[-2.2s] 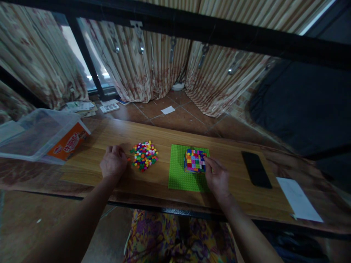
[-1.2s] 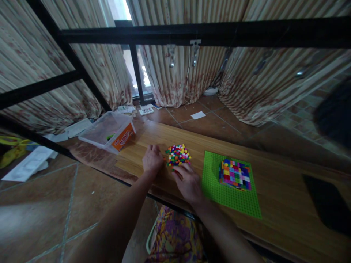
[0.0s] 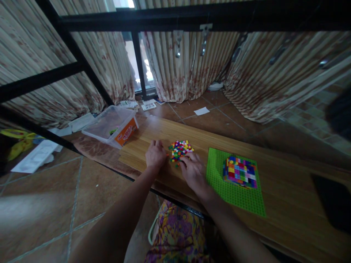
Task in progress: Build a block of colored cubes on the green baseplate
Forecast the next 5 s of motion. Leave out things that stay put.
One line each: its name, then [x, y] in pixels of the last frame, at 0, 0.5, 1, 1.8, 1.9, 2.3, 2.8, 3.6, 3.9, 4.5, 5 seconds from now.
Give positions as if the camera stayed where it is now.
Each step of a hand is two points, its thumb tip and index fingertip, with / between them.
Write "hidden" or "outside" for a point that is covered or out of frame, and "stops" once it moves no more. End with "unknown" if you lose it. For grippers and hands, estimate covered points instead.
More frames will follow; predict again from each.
pile of small colored cubes: [180, 150] [180, 150] [180, 150] [180, 150] [182, 152] [183, 150] [186, 157] [186, 160] stops
small purple cube: hidden hidden [187, 180] hidden hidden hidden hidden [200, 158] [210, 181] [273, 197] [249, 166]
left hand: [161, 147]/[162, 146] [161, 147]/[163, 146] [177, 174]/[178, 179] [164, 147]/[167, 152] [169, 143]/[172, 149] [182, 140]/[184, 142] [181, 145]/[185, 148] [178, 157]/[183, 161] [204, 173]/[209, 191] [227, 209]/[223, 221] [205, 198]/[201, 207]
right hand: [182, 162]/[179, 160] [179, 162]/[180, 162] [190, 183]/[188, 185] [195, 163]/[193, 164] [193, 162]/[192, 160] [186, 145]/[186, 138] [191, 146]/[185, 143] [205, 161]/[200, 157] [216, 188]/[210, 178] [274, 197]/[268, 192] [255, 168]/[247, 167]

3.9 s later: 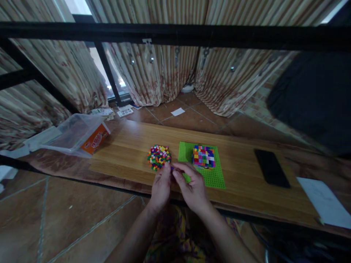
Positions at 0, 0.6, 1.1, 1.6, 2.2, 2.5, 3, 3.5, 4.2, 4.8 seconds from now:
small purple cube: [172, 169] [223, 172] [208, 151] [207, 152] [208, 151] [209, 152] hidden hidden hidden hidden
small dark cube: hidden hidden hidden hidden hidden hidden hidden hidden [163, 165] [216, 158]
left hand: [167, 163]/[175, 178] [189, 189]/[189, 201] [173, 185]/[171, 195] [174, 183]/[172, 192] [179, 180]/[178, 189] [176, 182]/[175, 191] [155, 173]/[155, 178] [135, 153]/[135, 149] stops
right hand: [176, 173]/[171, 166] [223, 171]/[221, 169] [211, 152]/[207, 153] [210, 152]/[205, 154] [211, 155]/[205, 155] [211, 158]/[206, 152] [216, 160]/[214, 151] [180, 181]/[174, 179] [165, 166]/[162, 165] [217, 159]/[213, 157]

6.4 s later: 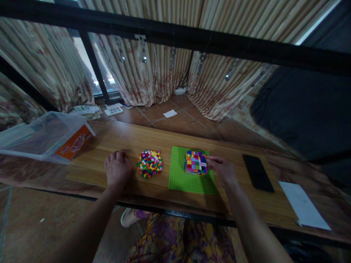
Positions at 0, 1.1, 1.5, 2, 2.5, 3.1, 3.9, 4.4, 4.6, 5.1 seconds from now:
small green cube: hidden [157, 173] [157, 172] [166, 172] [164, 172] stops
small red cube: hidden hidden hidden hidden hidden [160, 169] [176, 172] [207, 154] [199, 154] [197, 154]
right hand: [205, 160]/[207, 158] [160, 176]/[157, 175] [161, 175]/[157, 175] [167, 174]/[164, 172] [165, 173]/[165, 174] [161, 170]/[159, 171] [179, 171]/[176, 172] [208, 155]/[206, 155] [201, 155]/[199, 155] [196, 156]/[197, 155]

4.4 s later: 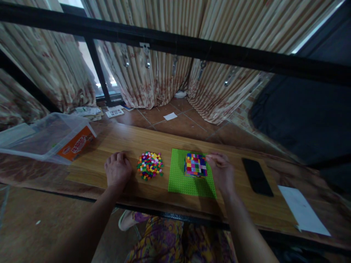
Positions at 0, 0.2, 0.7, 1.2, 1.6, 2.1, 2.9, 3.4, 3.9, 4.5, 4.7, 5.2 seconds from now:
small red cube: [207, 156] [198, 157] [197, 157] [197, 157] hidden hidden hidden hidden hidden hidden hidden hidden
small pink cube: hidden hidden hidden hidden hidden hidden hidden hidden [154, 169] [201, 161] [199, 160] [198, 159]
right hand: [207, 158]/[205, 158] [201, 157]/[199, 158] [196, 158]/[197, 157] [195, 158]/[198, 157] [203, 157]/[205, 156] [178, 174]/[176, 172] [155, 172]/[152, 175] [159, 170]/[155, 173] [154, 173]/[153, 174] [201, 161]/[199, 161] [202, 159]/[200, 160] [200, 159]/[197, 160]

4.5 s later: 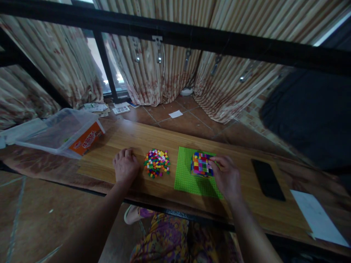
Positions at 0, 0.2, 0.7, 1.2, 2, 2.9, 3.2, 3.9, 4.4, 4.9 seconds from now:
small colored cube: hidden hidden hidden hidden hidden [165, 174] [166, 174] [217, 170] [215, 164] [214, 164]
right hand: [210, 161]/[208, 161] [211, 159]/[209, 160] [208, 159]/[205, 160] [213, 157]/[212, 154] [208, 156]/[207, 154] [167, 174]/[167, 173] [169, 175]/[166, 177] [220, 170]/[218, 169] [215, 164]/[214, 163] [214, 162]/[214, 164]

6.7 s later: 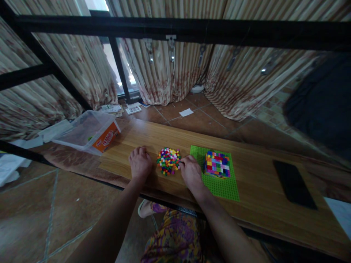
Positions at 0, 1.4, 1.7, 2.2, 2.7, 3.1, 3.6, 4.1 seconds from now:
small colored cube: [180, 162] [230, 167] [231, 166] [231, 167] hidden hidden hidden hidden
right hand: [181, 163]/[178, 165] [229, 168]/[230, 165] [230, 167]/[231, 164] [231, 168]/[229, 166] [233, 171]/[229, 168] [195, 181]/[188, 179] [179, 166]/[174, 165] [183, 165]/[178, 165]

